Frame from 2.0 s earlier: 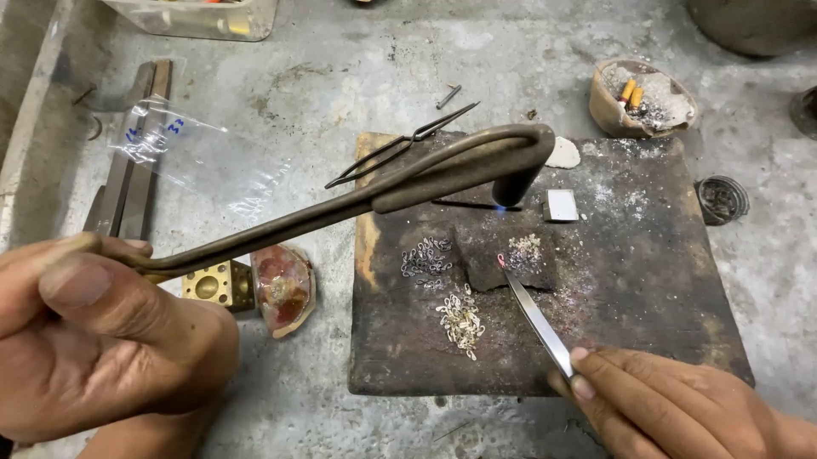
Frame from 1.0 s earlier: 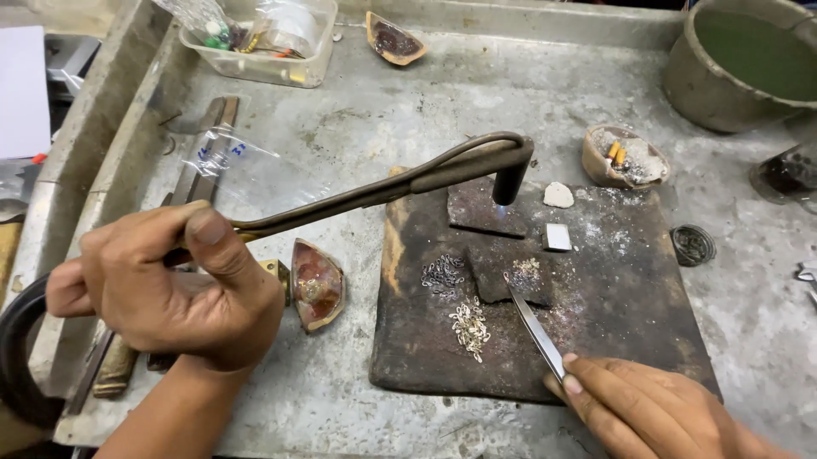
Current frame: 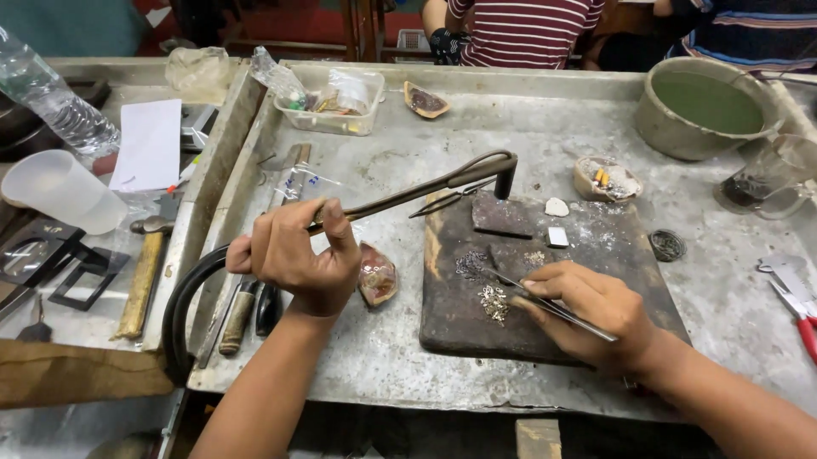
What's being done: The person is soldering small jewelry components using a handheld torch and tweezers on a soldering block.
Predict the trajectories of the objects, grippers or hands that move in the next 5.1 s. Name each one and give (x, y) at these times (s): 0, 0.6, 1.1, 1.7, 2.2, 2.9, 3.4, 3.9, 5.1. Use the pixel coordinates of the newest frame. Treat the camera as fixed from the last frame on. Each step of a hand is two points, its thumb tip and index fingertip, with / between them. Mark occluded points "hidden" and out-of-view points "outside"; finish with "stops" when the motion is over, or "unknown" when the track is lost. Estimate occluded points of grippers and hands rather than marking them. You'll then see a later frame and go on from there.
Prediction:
brass gas torch: (389, 201) (403, 159) (418, 198) (430, 219) (434, 236) (434, 238) (426, 246) (448, 246) (455, 257)
long steel tweezers: (551, 306) (614, 283) (600, 292) (610, 234) (618, 239) (633, 236) (630, 243) (629, 247) (636, 243)
left hand: (327, 202)/(326, 210) (307, 164)/(315, 177) (340, 193)/(335, 205) (360, 208)/(350, 221) (352, 210)/(348, 230) (358, 207)/(351, 236) (343, 221)/(346, 259) (362, 227)/(352, 225) (378, 240)/(363, 235)
right hand: (517, 310)/(534, 295) (603, 287)/(601, 278) (585, 298)/(586, 292) (597, 240)/(591, 238) (604, 247)/(597, 243) (616, 243)/(611, 233) (624, 242)/(625, 239) (619, 248)/(618, 245) (634, 240)/(632, 238)

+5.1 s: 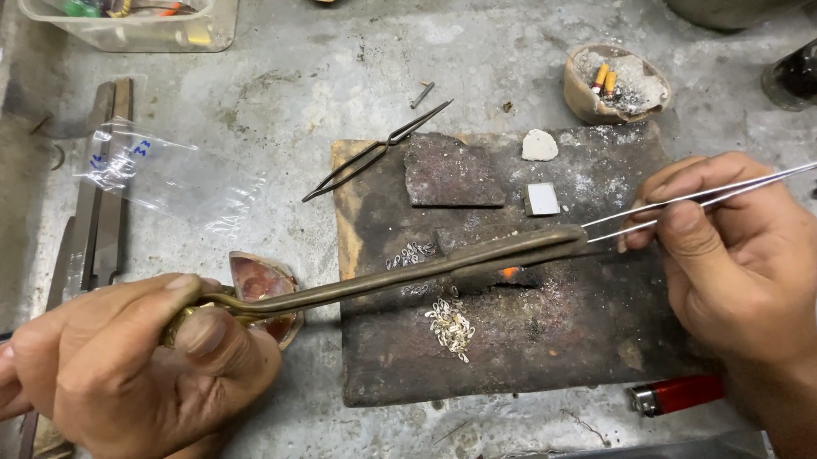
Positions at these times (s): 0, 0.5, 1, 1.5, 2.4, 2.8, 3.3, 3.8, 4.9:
brass gas torch: (370, 283) (366, 282) (356, 294) (353, 285) (364, 281) (357, 279) (381, 287) (394, 309) (381, 307)
long steel tweezers: (677, 209) (699, 185) (707, 265) (702, 269) (685, 274) (678, 269) (690, 229) (687, 234) (673, 238)
left hand: (198, 303)/(176, 288) (189, 306)/(159, 282) (152, 301)/(122, 285) (132, 302)/(125, 278) (158, 291)/(167, 288) (147, 289)/(156, 281) (191, 300)/(187, 286) (184, 309)/(176, 297) (170, 303)/(150, 303)
right hand: (675, 206)/(667, 197) (710, 185)/(718, 169) (698, 279)/(686, 260) (664, 288)/(659, 272) (667, 284)/(657, 272) (677, 273)/(675, 259) (656, 242)/(657, 234) (664, 241)/(665, 233) (647, 248)/(650, 237)

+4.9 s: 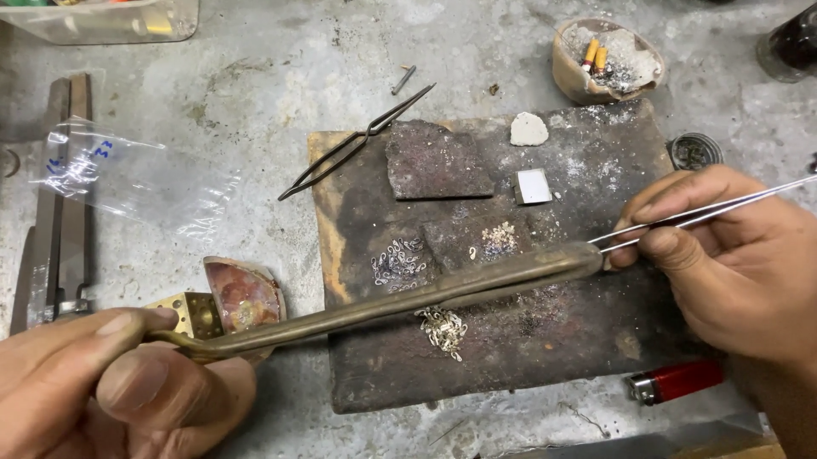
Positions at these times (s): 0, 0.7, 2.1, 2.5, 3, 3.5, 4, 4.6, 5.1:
brass gas torch: (364, 311) (367, 309) (330, 294) (331, 289) (335, 279) (351, 278) (345, 280) (346, 282) (351, 283)
long steel tweezers: (670, 223) (668, 225) (710, 204) (706, 217) (712, 220) (667, 324) (636, 336) (624, 351) (585, 359)
left hand: (126, 323)/(104, 324) (145, 315)/(116, 313) (35, 367)/(97, 331) (48, 347)/(115, 330) (72, 317)/(93, 293) (145, 299)/(124, 283) (157, 285)/(154, 368) (165, 283)/(171, 360) (170, 297)/(149, 346)
right hand: (643, 235)/(646, 223) (646, 234)/(647, 220) (670, 195)/(695, 188) (633, 199)/(673, 205) (644, 208)/(683, 203) (638, 343)/(629, 291) (652, 383)/(634, 319) (636, 391)/(617, 328) (587, 391)/(584, 348)

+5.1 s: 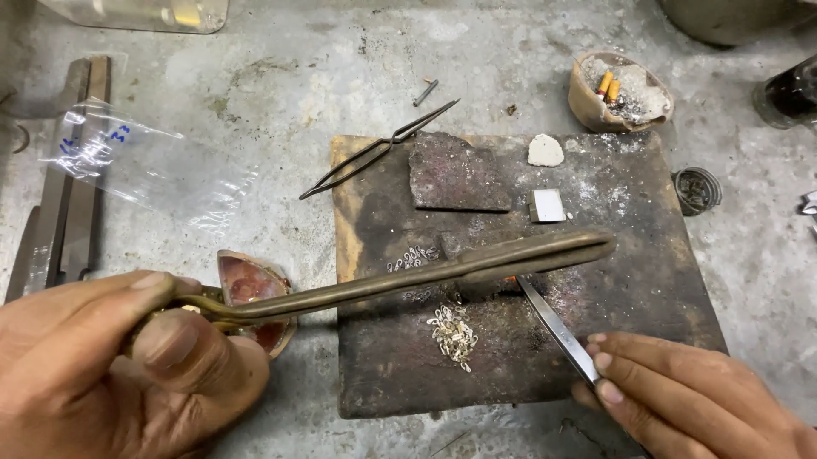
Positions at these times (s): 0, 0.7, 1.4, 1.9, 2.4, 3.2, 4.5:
brass gas torch: (383, 283) (381, 279) (359, 274) (353, 277) (328, 281) (349, 285) (360, 283)
long steel tweezers: (591, 374) (588, 372) (586, 370) (566, 376) (547, 380) (550, 370) (544, 369)
left hand: (212, 282)/(179, 332) (201, 285)/(176, 326) (127, 283)/(104, 281) (136, 283)/(113, 310) (122, 289)/(145, 363) (137, 300)/(99, 290) (149, 284)/(129, 330)
right hand: (592, 406)/(591, 363) (595, 402)/(587, 367) (592, 394)/(590, 364) (586, 416)/(580, 368) (544, 421)/(557, 403) (592, 429)/(577, 395) (548, 407)/(558, 395)

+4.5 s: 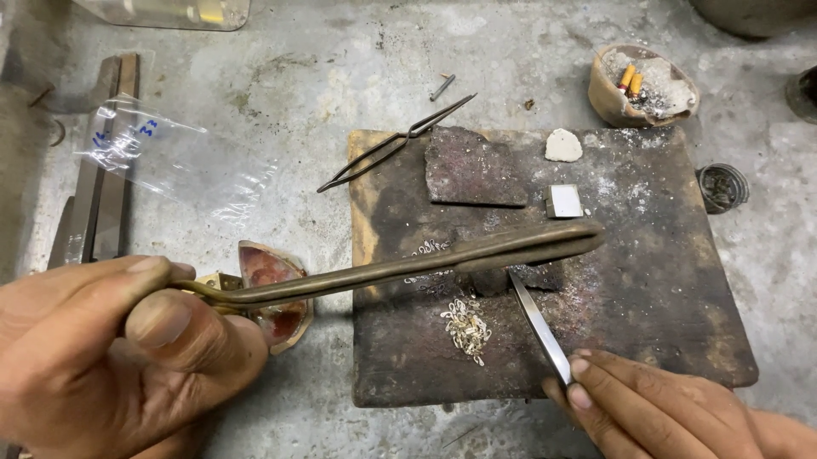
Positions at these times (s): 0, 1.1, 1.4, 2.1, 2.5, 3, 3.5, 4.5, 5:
brass gas torch: (380, 272) (378, 268) (379, 268) (381, 270) (380, 269) (378, 273) (382, 274) (384, 271) (359, 242)
left hand: (183, 266)/(163, 311) (175, 268)/(172, 299) (182, 267)/(178, 293) (169, 275)/(141, 268) (156, 276)/(137, 275) (170, 268)/(148, 282) (183, 243)/(144, 370) (164, 261)/(142, 332) unknown

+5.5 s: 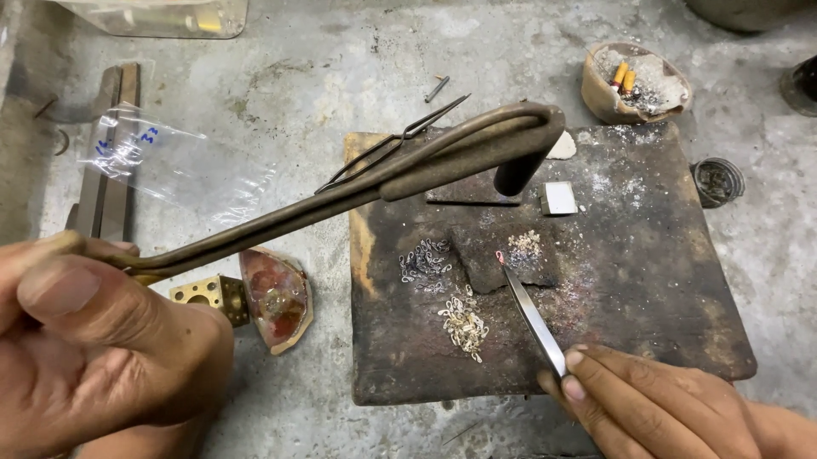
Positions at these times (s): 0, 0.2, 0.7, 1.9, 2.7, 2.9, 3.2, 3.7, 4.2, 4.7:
brass gas torch: (328, 216) (318, 205) (329, 220) (374, 276) (370, 274) (367, 273) (373, 276) (369, 272) (351, 255) (329, 217)
right hand: (561, 384)/(572, 381) (558, 385)/(571, 383) (582, 412)/(583, 377) (583, 415)/(580, 382) (588, 417)/(577, 377) (586, 410)/(579, 378) (588, 417)/(577, 383) (581, 411)/(579, 380) stops

